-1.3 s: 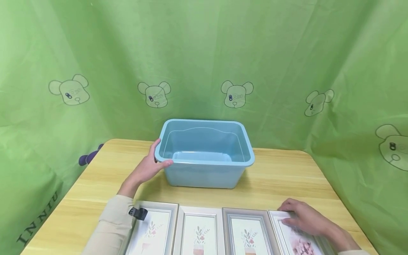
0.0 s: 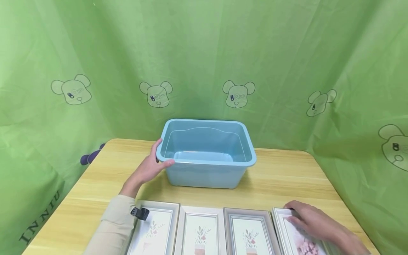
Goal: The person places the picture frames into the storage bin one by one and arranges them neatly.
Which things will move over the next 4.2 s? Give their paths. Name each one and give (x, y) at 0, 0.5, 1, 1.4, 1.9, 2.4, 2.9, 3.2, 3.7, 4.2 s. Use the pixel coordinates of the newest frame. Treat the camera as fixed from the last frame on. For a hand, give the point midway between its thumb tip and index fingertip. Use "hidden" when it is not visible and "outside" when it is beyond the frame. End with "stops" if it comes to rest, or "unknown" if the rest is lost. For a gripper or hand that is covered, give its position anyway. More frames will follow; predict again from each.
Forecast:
white picture frame with pink bouquet photo: (304, 243) (311, 242) (316, 241) (321, 241) (320, 231) (316, 219) (308, 206) (307, 201) (304, 187) (303, 178)
right hand: (293, 212) (300, 208) (305, 207) (314, 208) (324, 206) (328, 196) (324, 186) (333, 179) (335, 165) (334, 155)

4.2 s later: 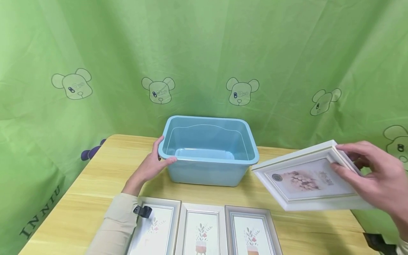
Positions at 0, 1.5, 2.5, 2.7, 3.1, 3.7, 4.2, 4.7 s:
white picture frame with pink bouquet photo: (309, 179) (306, 155) (302, 139) (300, 137) (292, 133) (281, 132) (272, 132) (265, 132)
right hand: (341, 156) (361, 137) (357, 121) (355, 119) (341, 114) (325, 113) (311, 111) (300, 110)

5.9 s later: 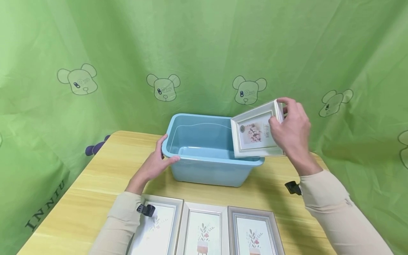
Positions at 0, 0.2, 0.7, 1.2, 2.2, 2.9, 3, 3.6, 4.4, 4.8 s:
white picture frame with pink bouquet photo: (258, 132) (256, 133) (253, 134) (251, 136) (249, 140) (246, 144) stops
right hand: (287, 109) (283, 109) (277, 111) (274, 111) (267, 115) (262, 121) (262, 122) (261, 125) stops

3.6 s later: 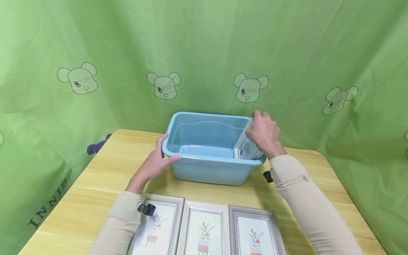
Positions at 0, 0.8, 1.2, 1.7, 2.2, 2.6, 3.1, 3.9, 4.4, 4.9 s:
right hand: (263, 123) (261, 124) (261, 124) (261, 120) (267, 123) (266, 134) (266, 143) (263, 158) (262, 169) (260, 180)

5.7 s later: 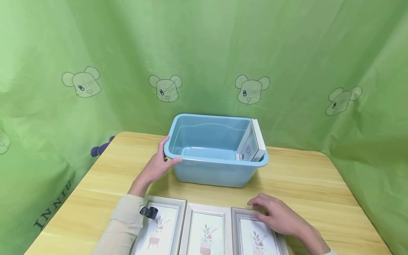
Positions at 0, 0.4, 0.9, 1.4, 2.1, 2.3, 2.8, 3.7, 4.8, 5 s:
gray picture frame with potted plant print: (258, 242) (258, 242) (258, 242) (258, 242) (259, 242) (260, 242) (262, 241) (268, 245) (274, 247) (275, 245)
right hand: (259, 207) (261, 211) (261, 211) (261, 214) (263, 213) (264, 212) (266, 210) (274, 213) (283, 219) (287, 219)

